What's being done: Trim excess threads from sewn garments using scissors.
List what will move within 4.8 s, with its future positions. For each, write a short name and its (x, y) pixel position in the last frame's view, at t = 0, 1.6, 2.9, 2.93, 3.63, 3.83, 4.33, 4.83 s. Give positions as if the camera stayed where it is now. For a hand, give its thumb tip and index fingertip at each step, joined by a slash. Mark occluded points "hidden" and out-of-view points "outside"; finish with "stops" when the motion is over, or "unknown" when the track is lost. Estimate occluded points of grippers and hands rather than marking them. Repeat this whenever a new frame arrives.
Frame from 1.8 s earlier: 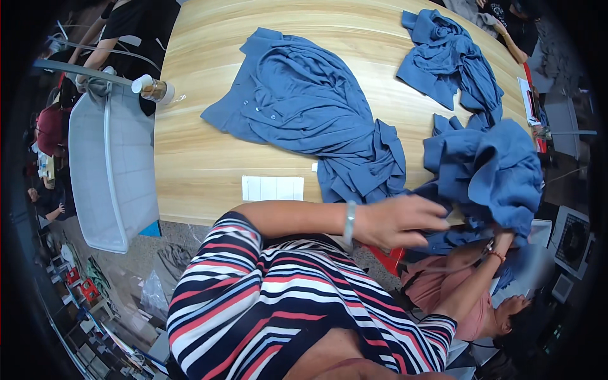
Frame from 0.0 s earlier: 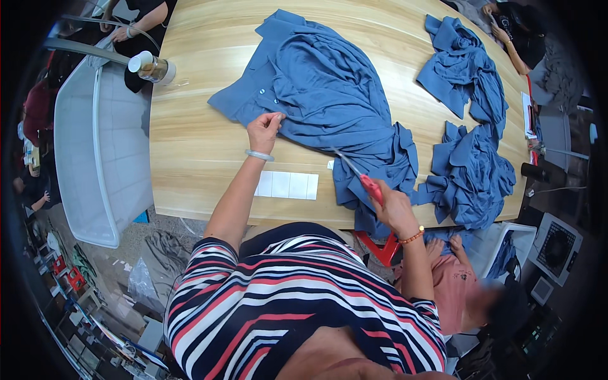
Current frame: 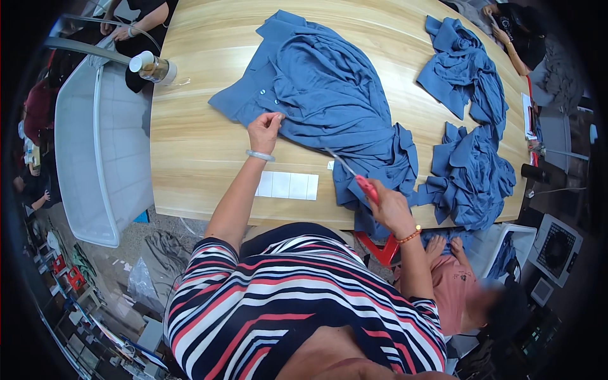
red-handled thread trimming tool: (364, 184) (296, 210) (296, 210) (296, 210) (298, 221) (303, 204) (326, 189) (336, 160)
blue buttoned shirt: (323, 109) (309, 113) (306, 95) (312, 100) (330, 116) (330, 112) (326, 109) (324, 109)
left hand: (279, 115)/(280, 114) (314, 120)/(312, 121) (297, 129)/(295, 127) (296, 129)/(294, 127) (279, 121)/(280, 122) (280, 119)/(280, 120) (276, 116)/(276, 117) (282, 130)/(283, 128)
right hand: (369, 198)/(370, 181) (152, 73)/(139, 50) (288, 127)/(295, 134) (298, 145)/(305, 152) (311, 224)/(307, 213) (316, 215)/(310, 197) (330, 202)/(331, 179) (343, 172)/(348, 163)

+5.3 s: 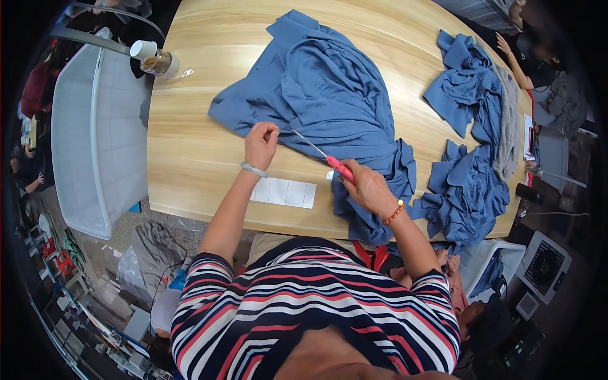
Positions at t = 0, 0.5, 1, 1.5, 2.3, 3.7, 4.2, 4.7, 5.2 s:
red-handled thread trimming tool: (337, 166) (351, 158) (345, 161) (366, 156) (388, 149) (344, 149) (354, 155) (342, 166) (396, 142)
blue buttoned shirt: (328, 114) (331, 111) (331, 112) (310, 173) (316, 170) (316, 170) (316, 170) (316, 170) hidden
blue buttoned shirt: hidden hidden hidden (326, 91) (326, 84) (329, 98) (339, 109) (332, 112) (315, 177)
left hand: (278, 130)/(275, 125) (296, 106)/(290, 109) (291, 107)/(287, 110) (242, 214)/(241, 211) (233, 62)/(234, 62) (280, 111)/(279, 98) (285, 110)/(283, 109) (280, 97)/(289, 98) (261, 231)/(258, 229)
right hand: (344, 180)/(345, 164) (353, 172)/(359, 160) (349, 175)/(352, 164) (363, 168)/(366, 152) (383, 163)/(385, 145) (346, 166)/(348, 151) (353, 171)/(355, 156) (345, 181)/(349, 167) (388, 156)/(390, 144)

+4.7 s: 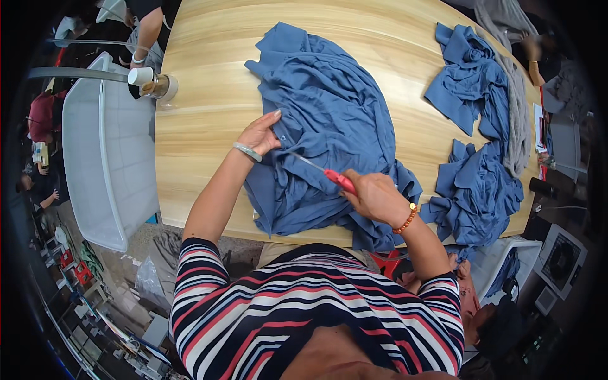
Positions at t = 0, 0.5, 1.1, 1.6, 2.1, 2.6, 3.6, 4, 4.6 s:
red-handled thread trimming tool: (337, 180) (391, 152) (365, 154) (336, 137) (364, 133) (343, 147) (431, 159) (442, 189) (423, 175)
blue buttoned shirt: (328, 123) (318, 188) (313, 187) (313, 187) (313, 187) (313, 187) hidden hidden hidden
blue buttoned shirt: hidden (318, 84) (324, 92) (322, 94) (318, 84) (317, 96) (306, 188) stops
blue buttoned shirt: (470, 84) (470, 84) (470, 84) (470, 84) (470, 84) (470, 84) (470, 84) (471, 84) (401, 90)
left hand: (277, 111)/(287, 110) (268, 242)/(265, 240) (291, 89)/(289, 91) (282, 96)/(283, 95) (272, 77)/(273, 64) (261, 107)/(261, 100) (342, 109)/(348, 88) (453, 80)/(469, 55) (316, 84)/(336, 73)
right hand: (345, 193)/(349, 178) (388, 164)/(391, 151) (366, 166)/(369, 149) (340, 154)/(349, 145) (362, 146)/(367, 133) (345, 158)/(347, 143) (427, 165)/(430, 159) (440, 191)/(443, 185) (419, 180)/(423, 170)

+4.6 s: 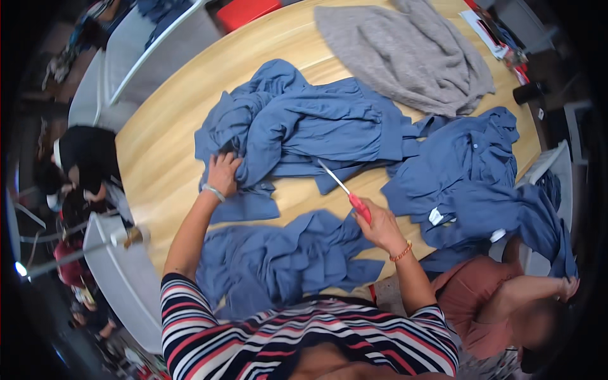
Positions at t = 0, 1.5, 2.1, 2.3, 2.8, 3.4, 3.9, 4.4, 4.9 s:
red-handled thread trimming tool: (359, 206) (313, 196) (283, 238) (283, 247) (282, 228) (273, 227) (395, 219) (465, 209) (319, 202)
blue buttoned shirt: (304, 128) (272, 170) (276, 171) (274, 172) (270, 174) (266, 180) (327, 193) (438, 175) (438, 175)
blue buttoned shirt: (242, 109) (177, 169) (177, 169) (177, 169) (177, 169) (177, 169) (177, 169) (216, 168) (220, 187)
blue buttoned shirt: (277, 78) (234, 112) stops
left hand: (230, 179)/(240, 159) (240, 189)/(233, 184) (246, 210)/(248, 202) (243, 217)/(243, 207) (237, 188)/(240, 190) (244, 217)/(240, 214) (336, 333)/(336, 334) (253, 146)/(238, 127) (273, 203)/(270, 187)
right hand: (357, 214)/(359, 200) (313, 210)/(309, 186) (289, 252)/(293, 239) (291, 259)/(293, 247) (285, 239)/(283, 222) (281, 239)/(282, 224) (362, 214)/(367, 206) (456, 214)/(458, 214) (322, 210)/(317, 189)

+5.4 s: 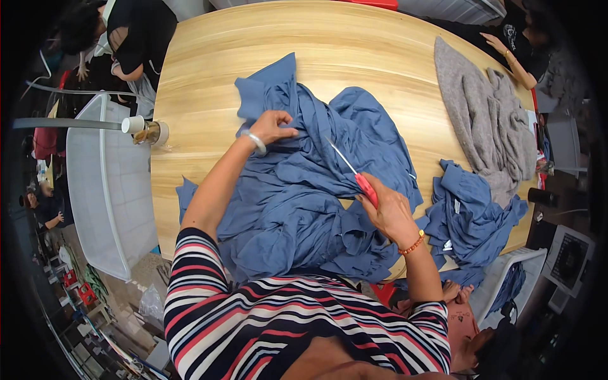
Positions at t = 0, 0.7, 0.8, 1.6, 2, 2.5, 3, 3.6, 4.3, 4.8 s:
red-handled thread trimming tool: (366, 186) (342, 193) (342, 192) (320, 162) (313, 160) (373, 147) (339, 256) (396, 143) (487, 196) (409, 166)
blue buttoned shirt: (309, 142) (306, 143) (304, 142) (299, 139) (301, 135) (293, 215) (300, 252) stops
blue buttoned shirt: (371, 125) (371, 125) (371, 125) (371, 125) (371, 125) (371, 125) (371, 125) (325, 142) (301, 199) (320, 157)
left hand: (293, 133)/(288, 126) (290, 129)/(276, 124) (292, 123)/(279, 119) (269, 124)/(279, 125) (265, 123)/(277, 124) (203, 305)/(240, 284) (195, 245)/(189, 238) (246, 112)/(240, 110) (145, 205)/(148, 191) (249, 174)/(244, 167)
right hand: (362, 197)/(366, 176) (341, 205)/(343, 186) (341, 203)/(343, 183) (321, 173)/(333, 164) (314, 172)/(323, 160) (365, 160)/(367, 141) (341, 270)/(340, 256) (388, 156)/(401, 140) (475, 201)/(485, 182) (402, 176)/(408, 161)

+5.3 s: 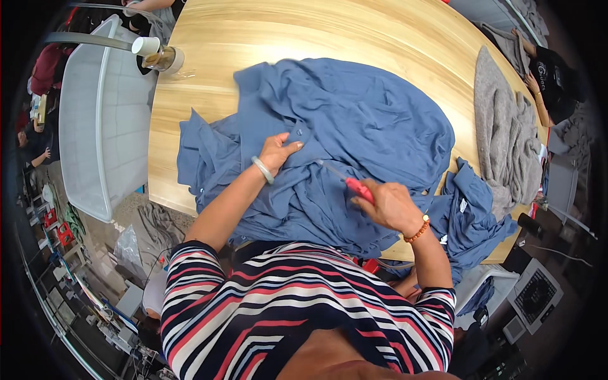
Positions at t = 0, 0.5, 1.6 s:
red-handled thread trimming tool: (357, 187) (351, 184) (335, 158)
left hand: (303, 143)/(303, 141) (286, 130)/(288, 131) (273, 112)/(274, 114)
right hand: (357, 201)/(363, 187) (349, 196)/(352, 179) (334, 169)/(344, 160)

